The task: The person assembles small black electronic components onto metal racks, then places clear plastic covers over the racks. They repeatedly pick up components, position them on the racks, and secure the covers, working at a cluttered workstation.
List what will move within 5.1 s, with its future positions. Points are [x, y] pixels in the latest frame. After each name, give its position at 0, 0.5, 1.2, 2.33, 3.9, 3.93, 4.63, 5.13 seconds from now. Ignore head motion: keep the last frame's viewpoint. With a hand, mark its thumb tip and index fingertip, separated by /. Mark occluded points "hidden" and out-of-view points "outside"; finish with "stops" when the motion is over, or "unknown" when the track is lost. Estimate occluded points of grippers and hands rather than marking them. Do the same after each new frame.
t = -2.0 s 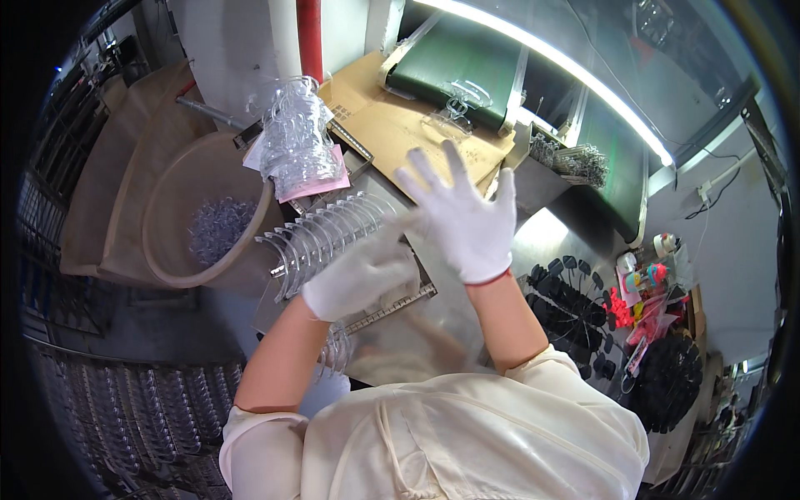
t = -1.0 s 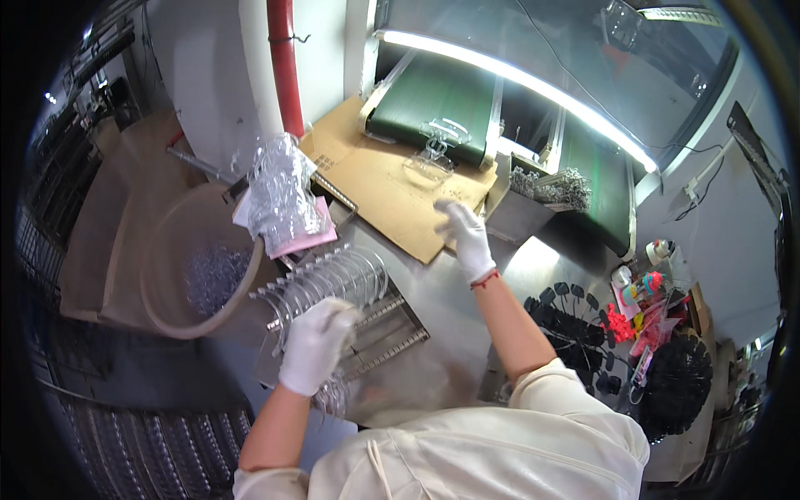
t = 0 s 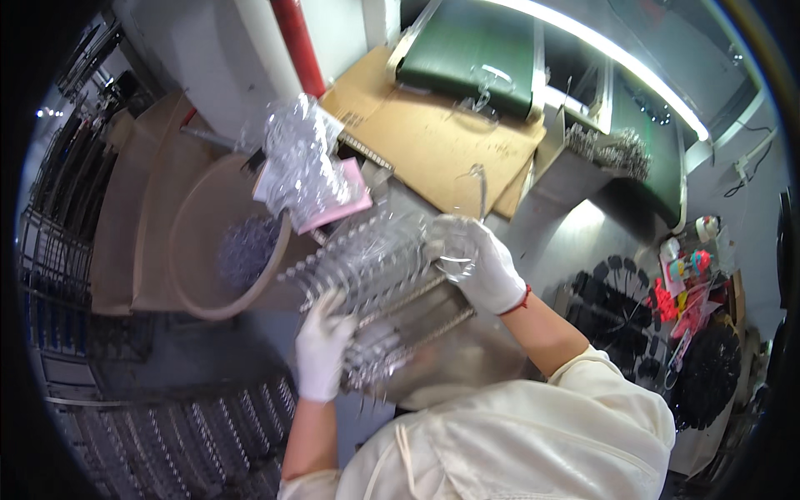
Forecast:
clear lens pair on sprue: [460, 231] [358, 375] [355, 360] hidden hidden hidden hidden hidden
clear lens pair on sprue: [484, 94] [484, 94] [484, 94] [484, 94] [350, 331] [355, 331] hidden hidden
left hand: [349, 317]/[333, 292] [359, 373]/[367, 371] [339, 384]/[346, 379] [411, 335]/[399, 290] [339, 362]/[342, 360] [345, 365]/[349, 361] [194, 184]/[207, 181] [300, 113]/[290, 116]
right hand: [459, 222]/[434, 222] [397, 370]/[394, 360] [382, 319]/[391, 355] [471, 153]/[476, 150] [398, 323]/[422, 329] [398, 319]/[416, 333] [414, 335]/[426, 334] [450, 288]/[447, 298]

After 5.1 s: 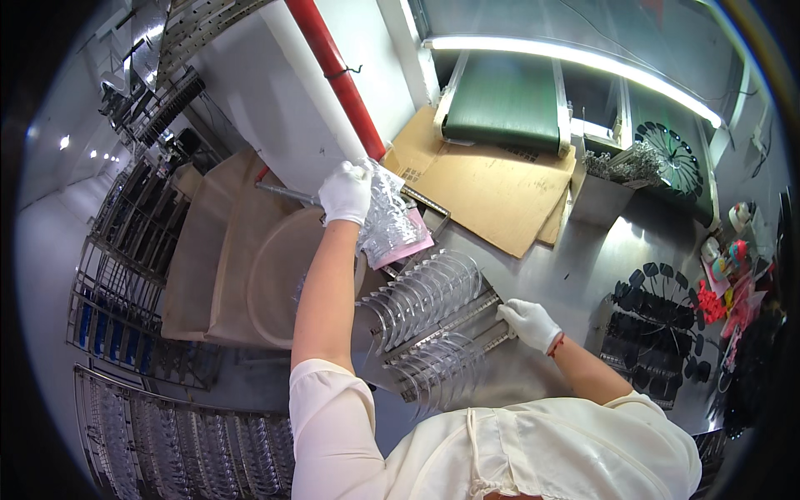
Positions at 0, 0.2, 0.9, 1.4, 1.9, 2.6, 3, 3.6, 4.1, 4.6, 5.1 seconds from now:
clear lens pair on sprue: [369, 177] [345, 147] [445, 337] [446, 346] [469, 344] hidden hidden hidden hidden hidden hidden
clear lens pair on sprue: hidden hidden hidden hidden hidden [343, 201] [342, 174] [440, 324] [452, 323] [462, 321] [519, 310]
left hand: [369, 172]/[361, 174] [351, 169]/[352, 171] [445, 347]/[442, 346] [412, 355]/[412, 366] [452, 355]/[456, 368] [331, 211]/[327, 215] [342, 200]/[344, 195] [430, 333]/[438, 339] [427, 341]/[430, 344] [441, 336]/[446, 339] [305, 283]/[330, 266]
right hand: [501, 306]/[500, 317] [501, 292]/[484, 319] [491, 338]/[476, 345] [487, 342]/[493, 346] [478, 336]/[478, 345] [491, 340]/[502, 342] [499, 293]/[483, 324] [510, 317]/[510, 310] [497, 324]/[506, 326] [488, 327]/[504, 327] [517, 300]/[517, 306]

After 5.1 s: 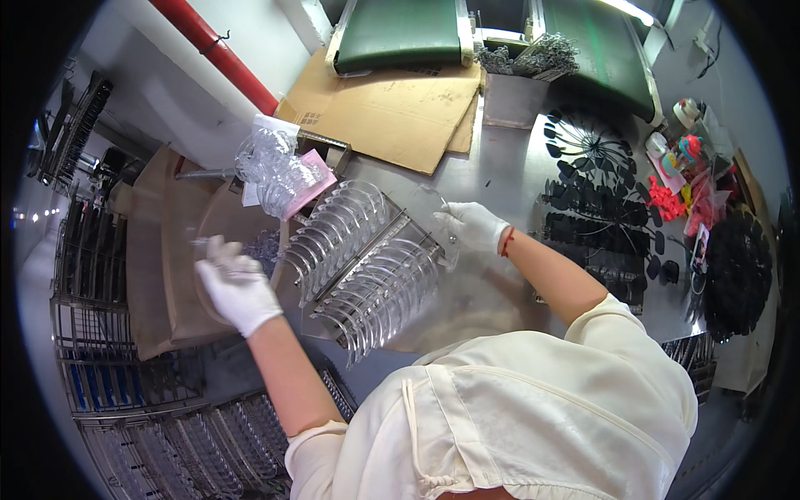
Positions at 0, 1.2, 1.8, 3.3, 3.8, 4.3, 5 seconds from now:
thin metal rod: hidden hidden [497, 34] [313, 362] [334, 347] [344, 340] [350, 336]
left hand: [208, 256]/[226, 232] [413, 218]/[398, 185] [307, 255]/[286, 237] [312, 357]/[322, 349] [325, 345]/[338, 340] [315, 358]/[323, 352] [343, 336]/[355, 343]
right hand: [431, 218]/[435, 224] [510, 70]/[515, 65] [511, 42]/[507, 34] [346, 314]/[314, 302] [346, 298]/[317, 284] [356, 286]/[326, 268] [375, 255]/[353, 226]

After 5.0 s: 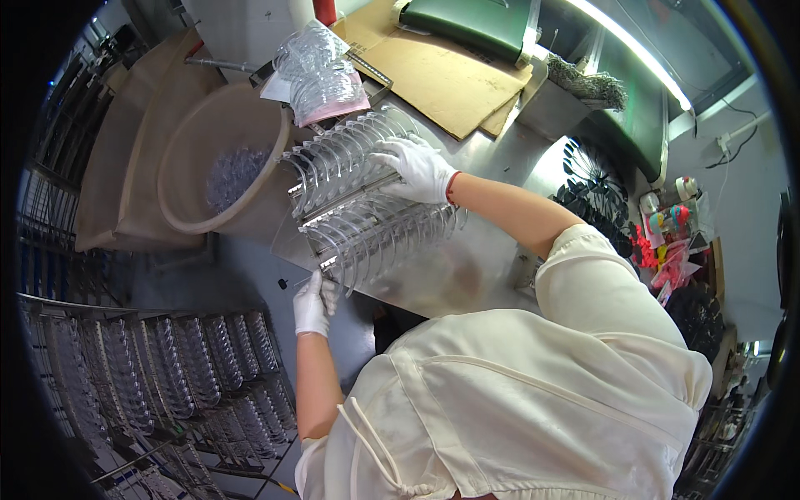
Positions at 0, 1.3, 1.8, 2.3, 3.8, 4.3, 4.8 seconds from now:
metal rack with clear lenses: [372, 197] [368, 196] [365, 217] [249, 411] hidden hidden hidden
empty metal rack: hidden hidden hidden hidden hidden [252, 330] [401, 214]
left hand: [312, 271]/[322, 282] [325, 269]/[319, 276] [351, 263]/[362, 255] [288, 401]/[264, 409] [213, 451]/[203, 450] [223, 345]/[231, 328] [384, 254]/[400, 266]
right hand: [386, 190]/[375, 154] [445, 178]/[450, 179] [454, 248]/[444, 240] [392, 357]/[384, 359] [343, 345]/[345, 337] [333, 109]/[326, 89] [309, 72]/[295, 54]

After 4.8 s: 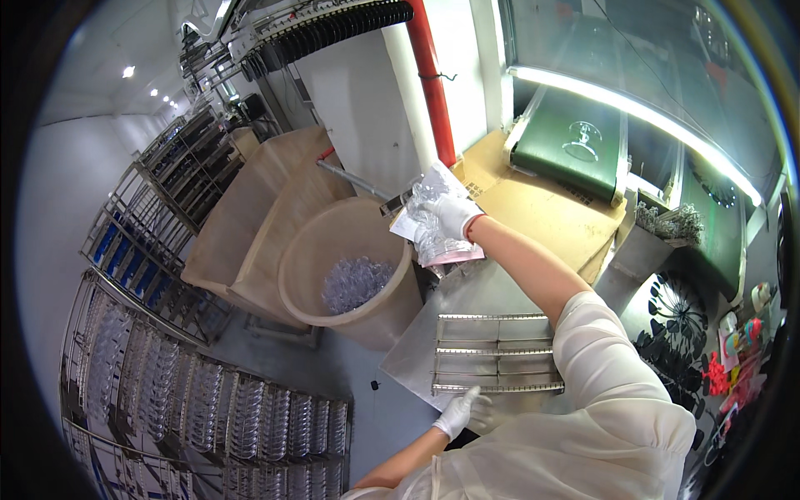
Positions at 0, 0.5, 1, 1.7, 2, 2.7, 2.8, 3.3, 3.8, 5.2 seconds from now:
clear lens pair on sprue: [431, 194] [432, 310] [434, 305] [470, 301] [459, 308] hidden hidden hidden hidden hidden
clear lens pair on sprue: hidden hidden hidden hidden hidden [428, 211] [452, 259] [477, 311] [458, 299] hidden
clear lens pair on sprue: [582, 140] [582, 140] [582, 140] [582, 140] [582, 140] [582, 140] [582, 140] [582, 140] [582, 140] [581, 165]
left hand: [476, 386]/[488, 398] [433, 333]/[431, 317] [402, 323]/[403, 328] [361, 265]/[382, 271] [358, 224]/[373, 231] [418, 228]/[422, 224] [431, 263]/[437, 258] [405, 285]/[408, 292] [437, 298]/[442, 302] [473, 339]/[488, 303]
right hand: [433, 219]/[421, 198] [472, 311]/[447, 313] [465, 312]/[471, 321] [469, 306]/[473, 309] [464, 312]/[474, 320] [488, 273]/[449, 300] [487, 271]/[449, 294] [487, 306]/[489, 312] [473, 284]/[475, 309] [556, 199]/[563, 186]

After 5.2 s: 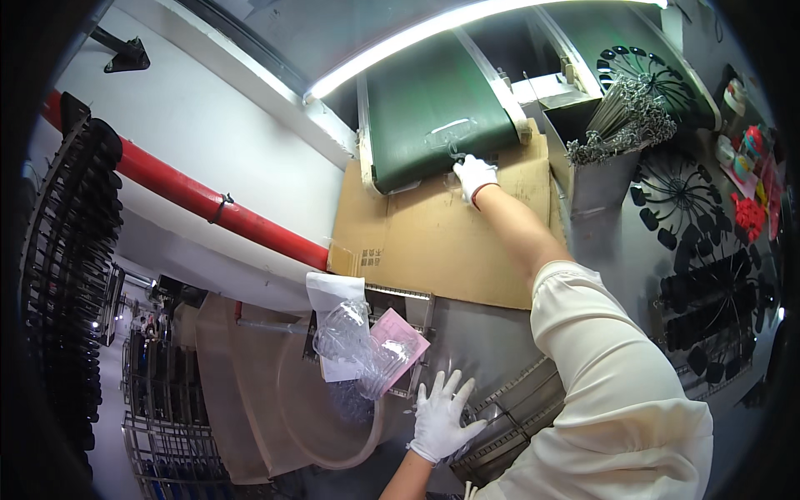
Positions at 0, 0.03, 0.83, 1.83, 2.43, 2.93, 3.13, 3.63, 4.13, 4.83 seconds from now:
clear lens pair on sprue: [452, 144] [460, 149] [474, 436] [481, 447] hidden hidden hidden hidden hidden hidden
wheel of black plastic parts: [650, 85] [650, 85] [650, 85] [650, 85] [650, 85] [650, 85] [700, 132] [694, 229] [578, 374] [706, 339]
wheel of black plastic parts: [675, 197] [675, 197] [675, 197] [675, 197] [675, 197] [675, 197] [675, 197] [672, 205] [669, 211] [776, 319]
left hand: [481, 424]/[469, 380] [480, 424]/[469, 381] [387, 425]/[397, 426] [321, 422]/[344, 409] [482, 388]/[455, 343] [476, 405]/[447, 371] [570, 400]/[550, 375] [730, 260]/[720, 231] [681, 393]/[661, 321] [747, 348]/[718, 280]
right hand: [459, 187]/[455, 167] [456, 187]/[456, 170] [482, 383]/[493, 378] [487, 371]/[492, 367] [492, 340]/[505, 334] [674, 143]/[675, 136] [645, 142]/[646, 132] [749, 190]/[739, 194] [669, 215]/[656, 190] unknown

